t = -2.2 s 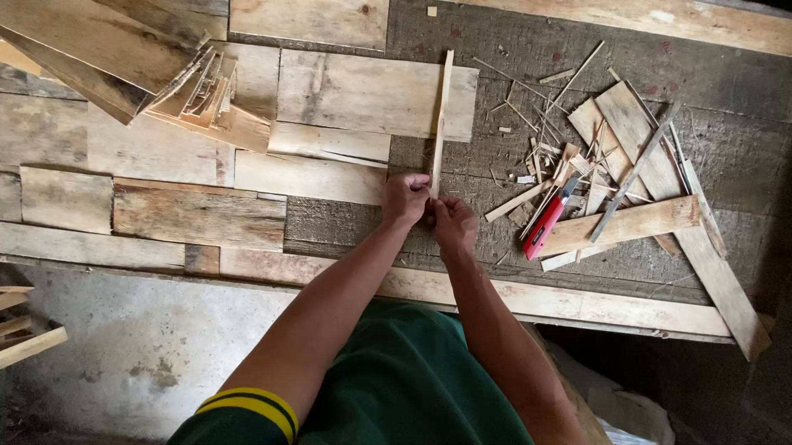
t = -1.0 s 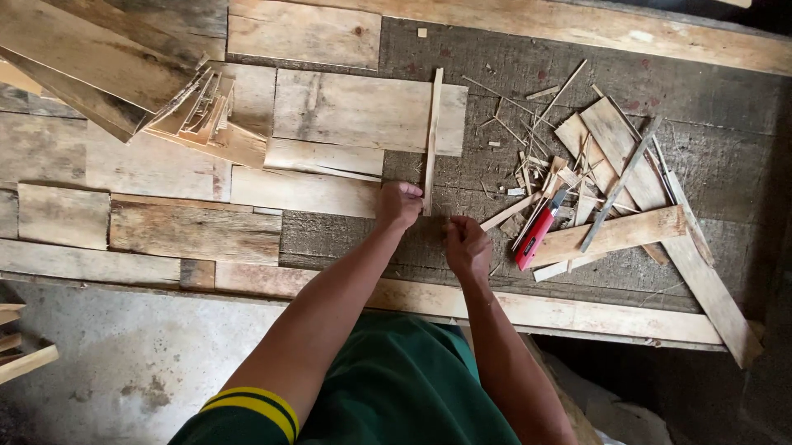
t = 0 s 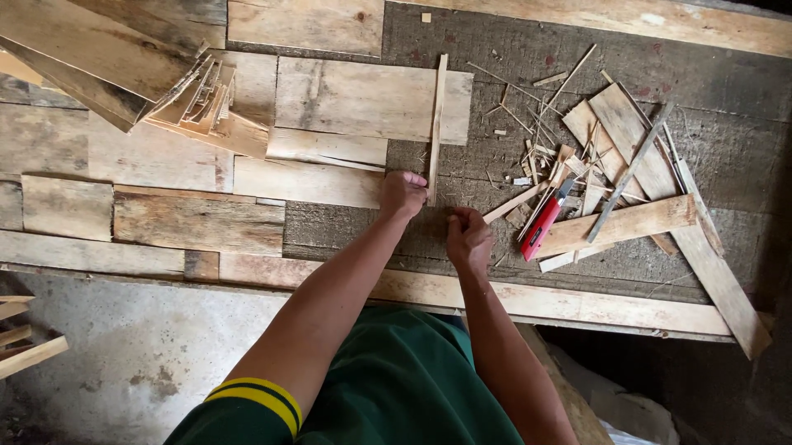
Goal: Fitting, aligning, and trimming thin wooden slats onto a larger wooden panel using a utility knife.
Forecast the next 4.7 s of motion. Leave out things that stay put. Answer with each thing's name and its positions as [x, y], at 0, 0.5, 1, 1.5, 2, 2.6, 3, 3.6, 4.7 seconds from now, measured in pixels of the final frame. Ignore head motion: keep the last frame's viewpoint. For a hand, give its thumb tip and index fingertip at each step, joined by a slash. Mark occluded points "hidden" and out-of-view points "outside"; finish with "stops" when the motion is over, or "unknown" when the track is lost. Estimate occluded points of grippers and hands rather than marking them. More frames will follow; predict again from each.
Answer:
thin narrow wooden strip: [437, 129] [437, 129] [449, 118] [479, 176] [434, 152] [334, 76] [290, 32] [283, 31] [291, 33]
left hand: [428, 191]/[425, 185] [427, 190]/[424, 185] [424, 191]/[423, 186] [389, 184]/[395, 184] [348, 161]/[354, 162] [267, 77]/[273, 76] [263, 66]/[245, 48] [261, 64]/[239, 28] [267, 75]/[250, 32]
right hand: [455, 217]/[456, 212] [454, 216]/[457, 211] [455, 211]/[455, 208] [462, 173]/[452, 173] [411, 147]/[405, 143] [418, 70]/[415, 67] [375, 28]/[375, 26] [357, 24]/[358, 27] [368, 37]/[366, 28]

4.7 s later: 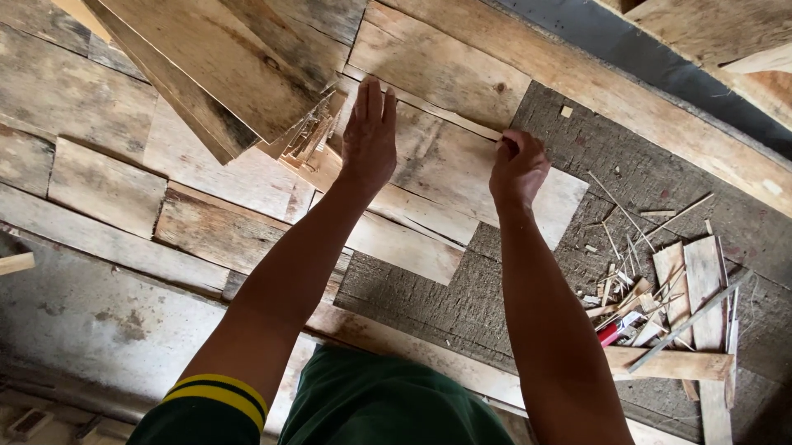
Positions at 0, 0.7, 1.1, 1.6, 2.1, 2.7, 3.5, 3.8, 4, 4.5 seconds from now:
left hand: [382, 135]/[386, 90] [381, 139]/[392, 89] [383, 139]/[394, 91] [384, 136]/[399, 88] [387, 140]/[406, 91] [387, 142]/[406, 92] [409, 146]/[421, 95] [460, 164]/[463, 116] [462, 161]/[466, 117] [464, 162]/[470, 123]
right hand: [504, 143]/[505, 134] [506, 141]/[504, 138] [505, 141]/[504, 138] [504, 141]/[500, 139] [504, 143]/[503, 138] [493, 156]/[499, 129] [488, 159]/[497, 128] [493, 163]/[494, 138] [506, 167]/[517, 141] [589, 282]/[612, 277]

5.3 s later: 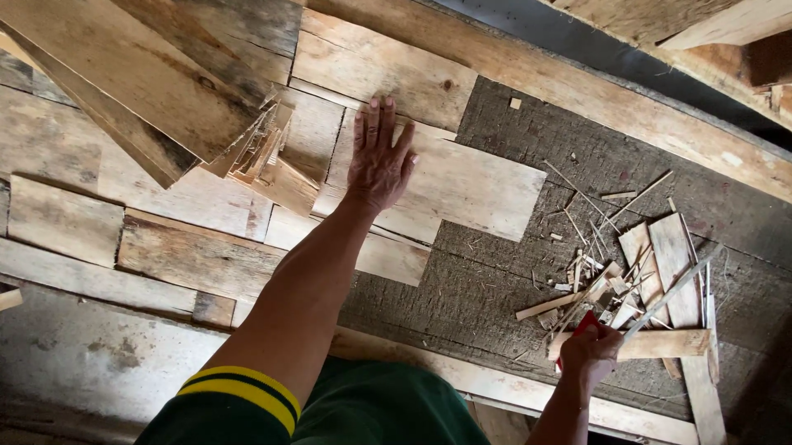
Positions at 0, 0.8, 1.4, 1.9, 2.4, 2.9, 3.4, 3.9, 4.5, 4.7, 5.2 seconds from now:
red utility knife: [584, 330] [469, 156] [458, 142] [460, 141] [461, 143] [464, 142] [478, 146] [547, 163] [463, 124] [520, 130] [611, 255]
right hand: [594, 327]/[595, 328] [466, 169]/[468, 148] [457, 156]/[456, 137] [460, 158]/[459, 141] [468, 156]/[463, 142] [469, 157]/[463, 142] [485, 160]/[476, 146] [543, 177]/[531, 156] [466, 134]/[467, 124] [521, 153]/[515, 142] [583, 237]/[640, 246]

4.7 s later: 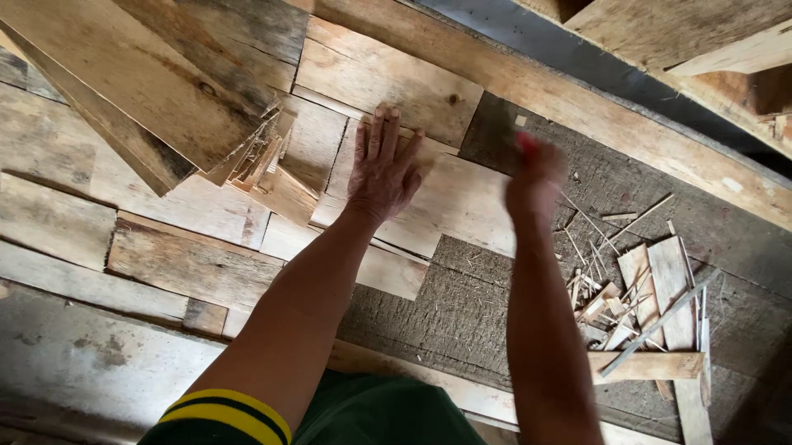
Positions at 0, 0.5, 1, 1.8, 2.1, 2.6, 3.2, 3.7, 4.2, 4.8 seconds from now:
thin narrow wooden strip: [375, 120] [372, 115] [366, 116] [355, 107] [354, 110] [352, 108] [362, 107] stops
red utility knife: [527, 148] [613, 275] [599, 287] stops
left hand: [420, 170]/[420, 127] [419, 165]/[420, 120] [412, 166]/[406, 129] [409, 160]/[393, 110] [405, 161]/[382, 107] [396, 151]/[382, 107] [385, 127]/[378, 89] [402, 76]/[389, 26] [401, 79]/[398, 37] [401, 75]/[400, 38]
right hand: [526, 169]/[520, 158] [584, 254]/[641, 267] [380, 88]/[398, 38] [376, 87]/[390, 34] [383, 91]/[400, 42] [387, 85]/[416, 40] [393, 84]/[421, 38] [444, 81]/[448, 41] [486, 72]/[496, 39] [488, 76]/[498, 37]

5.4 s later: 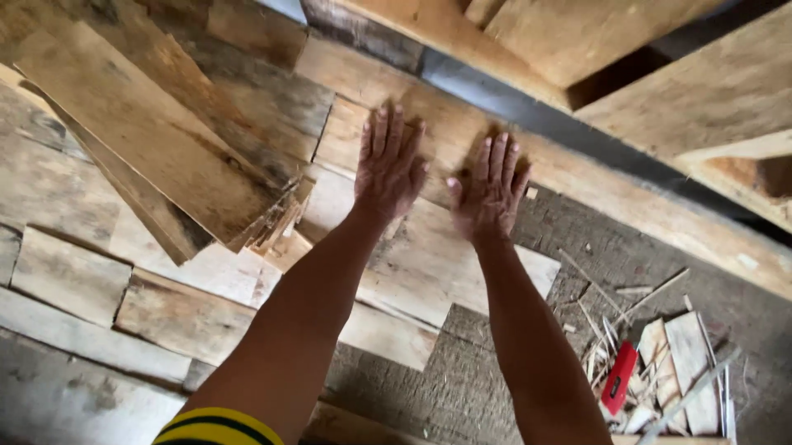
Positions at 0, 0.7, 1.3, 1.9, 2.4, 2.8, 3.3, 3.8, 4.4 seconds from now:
left hand: [426, 159]/[418, 116] [438, 170]/[403, 111] [444, 174]/[407, 115] [442, 164]/[412, 111] [440, 148]/[407, 100] [442, 171]/[408, 122] outside outside/[316, 441] [263, 430]/[283, 428]
right hand: [452, 174]/[491, 139] [451, 172]/[489, 135] [483, 319]/[516, 295] outside/[518, 432] outside outside [461, 421]/[468, 401] outside outside/[411, 443]

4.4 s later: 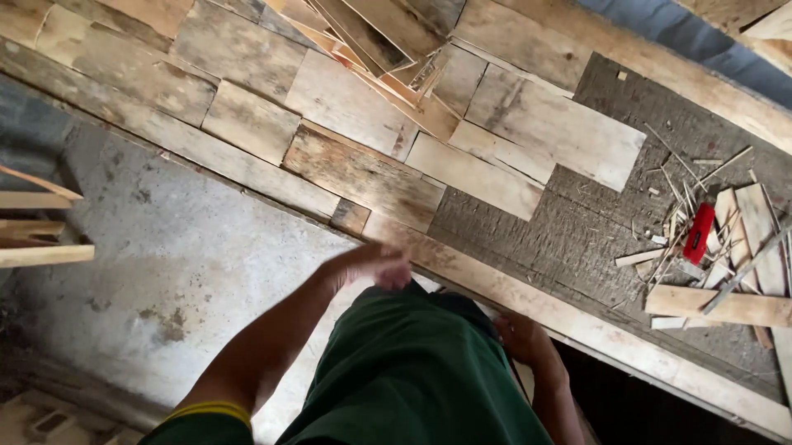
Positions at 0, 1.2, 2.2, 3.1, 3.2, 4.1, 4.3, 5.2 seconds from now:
wide weathered wooden slat: [390, 17] outside outside [615, 163] [613, 161] [526, 242] [515, 252] [497, 231]
left hand: [406, 248]/[408, 270] outside [420, 52]/[420, 45] [597, 259]/[597, 186] [588, 260]/[589, 183] [441, 210]/[440, 192] [421, 215]/[426, 206] [422, 196]/[423, 195]
right hand: [499, 318]/[500, 319] [491, 312]/[495, 307] [506, 268]/[507, 257] [543, 244]/[529, 238] [554, 247]/[534, 234] [607, 282]/[611, 276] [583, 287]/[589, 285] [562, 271]/[570, 273]

